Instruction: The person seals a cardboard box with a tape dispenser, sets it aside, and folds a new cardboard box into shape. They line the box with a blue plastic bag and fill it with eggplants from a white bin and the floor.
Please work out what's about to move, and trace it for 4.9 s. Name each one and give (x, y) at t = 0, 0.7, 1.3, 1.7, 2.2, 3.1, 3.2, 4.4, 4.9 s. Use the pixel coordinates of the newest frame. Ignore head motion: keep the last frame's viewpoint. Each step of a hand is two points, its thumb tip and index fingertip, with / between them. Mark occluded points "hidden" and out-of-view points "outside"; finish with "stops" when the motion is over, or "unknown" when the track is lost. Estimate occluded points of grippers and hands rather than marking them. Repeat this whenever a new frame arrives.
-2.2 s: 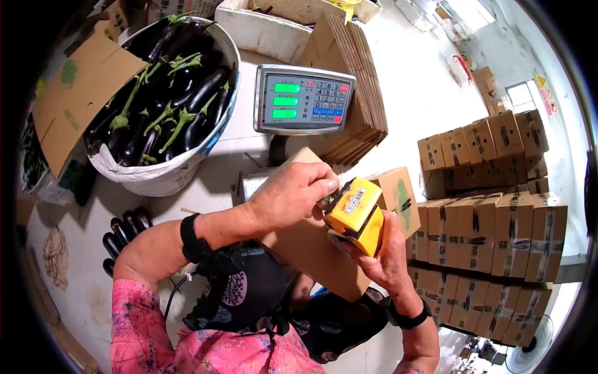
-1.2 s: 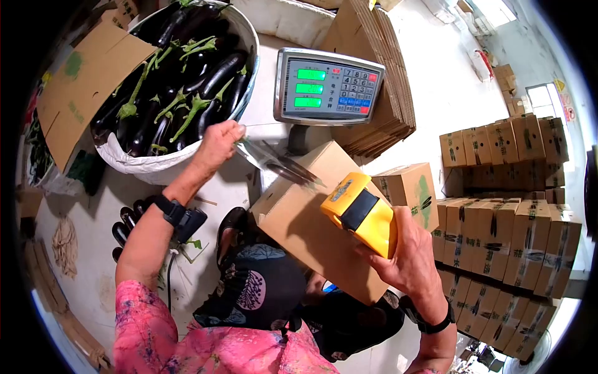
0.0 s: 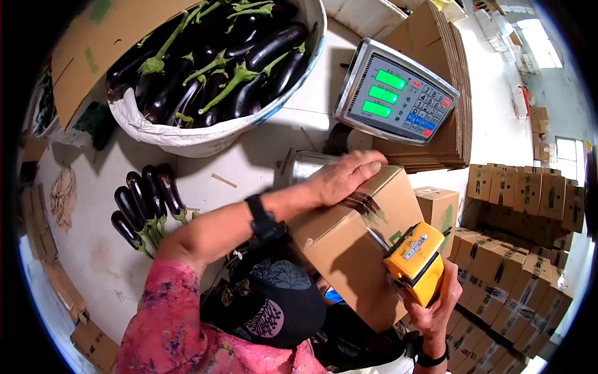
yellow tape dispenser: (416, 262) (401, 247) (412, 303) (409, 313) (387, 302) (404, 299) (391, 293) (382, 274) (382, 274)
cardboard box with green print: (355, 238) (384, 289) (416, 300) (414, 298) (414, 296) (405, 287) (409, 286) (393, 265) (434, 328)
left hand: (372, 170)/(380, 161) (411, 202)/(421, 172) (409, 198)/(416, 159) (408, 192)/(412, 156) (415, 194)/(416, 159) (423, 196)/(420, 160) (423, 196)/(422, 161) (422, 183)/(414, 149) (369, 185)/(374, 154)
right hand: (405, 295)/(431, 261) (408, 295)/(436, 270) (416, 335)/(441, 319) (412, 337)/(432, 324) (388, 315)/(404, 308) (400, 306)/(408, 300) (383, 292)/(385, 287) (382, 266)/(374, 252) (462, 314)/(464, 295)

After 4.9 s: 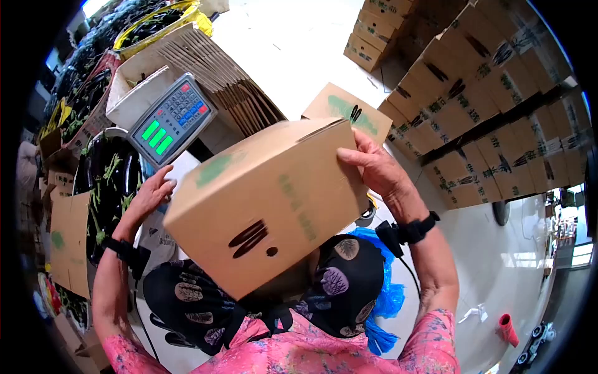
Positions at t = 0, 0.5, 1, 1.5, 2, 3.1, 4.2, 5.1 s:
cardboard box with green print: (266, 201) (220, 209) (242, 209) (242, 214) (251, 218) (247, 208) stops
blue plastic bag: hidden hidden hidden hidden hidden (368, 271) (415, 274) (233, 221)
left hand: (172, 182)/(172, 166) (183, 198)/(184, 173) (198, 198)/(200, 185) (186, 201)/(189, 196) (202, 203)/(211, 207) (179, 261)/(185, 252) (369, 251)/(386, 226) (174, 183)/(182, 187)
right hand: (339, 149)/(327, 134) (234, 287)/(219, 274) (267, 177)/(281, 173) (301, 177)/(312, 177) (290, 186)/(300, 169) (376, 289)/(381, 291) (470, 245)/(455, 232) (272, 234)/(261, 223)

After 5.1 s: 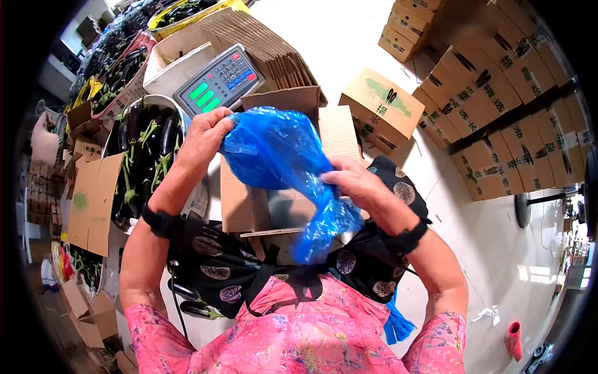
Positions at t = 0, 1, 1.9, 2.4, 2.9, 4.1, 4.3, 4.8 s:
blue plastic bag: (285, 164) (305, 161) (292, 162) (270, 176) (268, 168) (269, 169) (280, 165) (291, 142)
left hand: (235, 121)/(240, 127) (319, 133)/(319, 133) (249, 109)/(255, 109) (278, 84)/(269, 86) (269, 101)/(268, 94) (209, 119)/(210, 125) (214, 119)/(214, 124) (228, 106)/(228, 112)
right hand: (320, 180)/(309, 172) (347, 149)/(331, 136) (385, 215)/(376, 218) (320, 216)/(324, 196) (279, 134)/(276, 125) (359, 150)/(355, 147) (378, 133)/(373, 132) (357, 79)/(351, 82)

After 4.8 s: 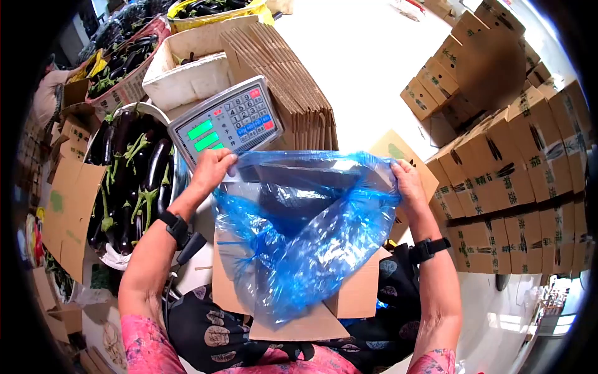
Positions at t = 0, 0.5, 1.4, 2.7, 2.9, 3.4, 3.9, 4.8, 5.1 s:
blue plastic bag: (304, 224) (301, 204) (297, 214) (312, 278) (311, 265) (313, 256) (300, 256) (302, 277) (292, 275)
left hand: (234, 158)/(233, 163) (225, 186)/(220, 196) (199, 197)/(205, 199) (286, 370)/(295, 365) (280, 349)/(290, 339) (270, 345)/(259, 331) (226, 337)/(227, 316) (321, 211)/(322, 207) (307, 200)/(318, 189)
right hand: (392, 163)/(384, 163) (369, 149)/(362, 154) (397, 226)/(399, 223) (402, 327)/(395, 325) (404, 308)/(400, 305) (415, 285)/(409, 278) (363, 270)/(385, 239) (351, 282)/(364, 277) (333, 304)/(330, 297)

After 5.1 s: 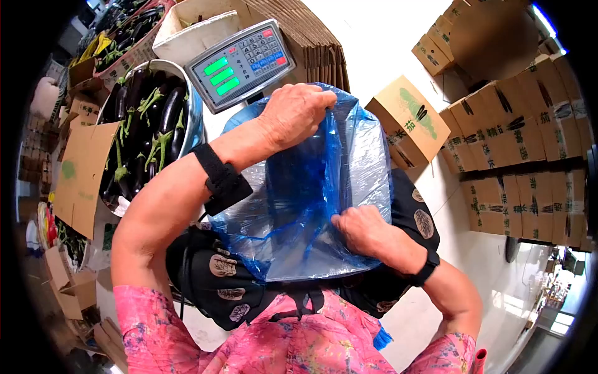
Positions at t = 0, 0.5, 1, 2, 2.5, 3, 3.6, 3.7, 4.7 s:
cardboard box with green print: (304, 192) (290, 190) (295, 180) (303, 182) (300, 177) (296, 180) (283, 170) stops
blue plastic bag: (304, 192) (294, 189) (298, 181) (302, 175) (302, 177) (306, 181) (312, 176) (302, 174) (285, 167)
dark eggplant with hooked stem: (172, 110) (172, 110) (172, 110) (172, 110) (172, 110) (172, 110) (170, 109) (164, 110) (286, 151)
left hand: (318, 111)/(329, 102) (224, 152)/(220, 129) (241, 151)/(243, 133) (289, 111)/(294, 107) (240, 159)/(235, 137) (237, 169)/(236, 157) (171, 130)/(161, 128) (156, 125)/(161, 128) (143, 162)/(138, 151)
right hand: (346, 231)/(342, 223) (343, 213)/(365, 166) (298, 208)/(299, 188) (313, 195)/(312, 189) (284, 235)/(283, 235) (310, 183)/(310, 179) (295, 195)/(300, 192) (294, 191)/(300, 186) (264, 162)/(277, 154)

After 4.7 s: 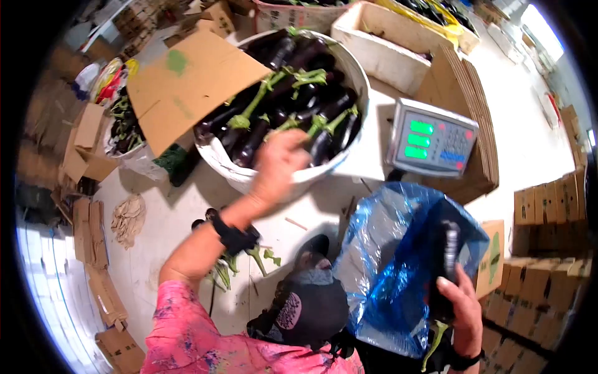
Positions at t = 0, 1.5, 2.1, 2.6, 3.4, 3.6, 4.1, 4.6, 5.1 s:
purple eggplant with long stem: (230, 140) (254, 172) (355, 198) (274, 222) (178, 261) (175, 247) (200, 186) (191, 167) (194, 164)
left hand: (303, 156)/(304, 138) (208, 179)/(206, 144) (276, 204)/(290, 175) (268, 256)/(261, 221) (187, 268)/(180, 265) (185, 258)/(175, 252) (198, 204)/(188, 188) (195, 171)/(190, 164) (221, 129)/(212, 113)
right hand: (442, 278)/(438, 265) (392, 243)/(389, 250) (395, 187)/(387, 168) (358, 232)/(353, 221) (401, 265)/(401, 263) (402, 268)/(404, 259) (403, 281)/(398, 278) (378, 262)/(371, 258) (377, 259)/(370, 255)

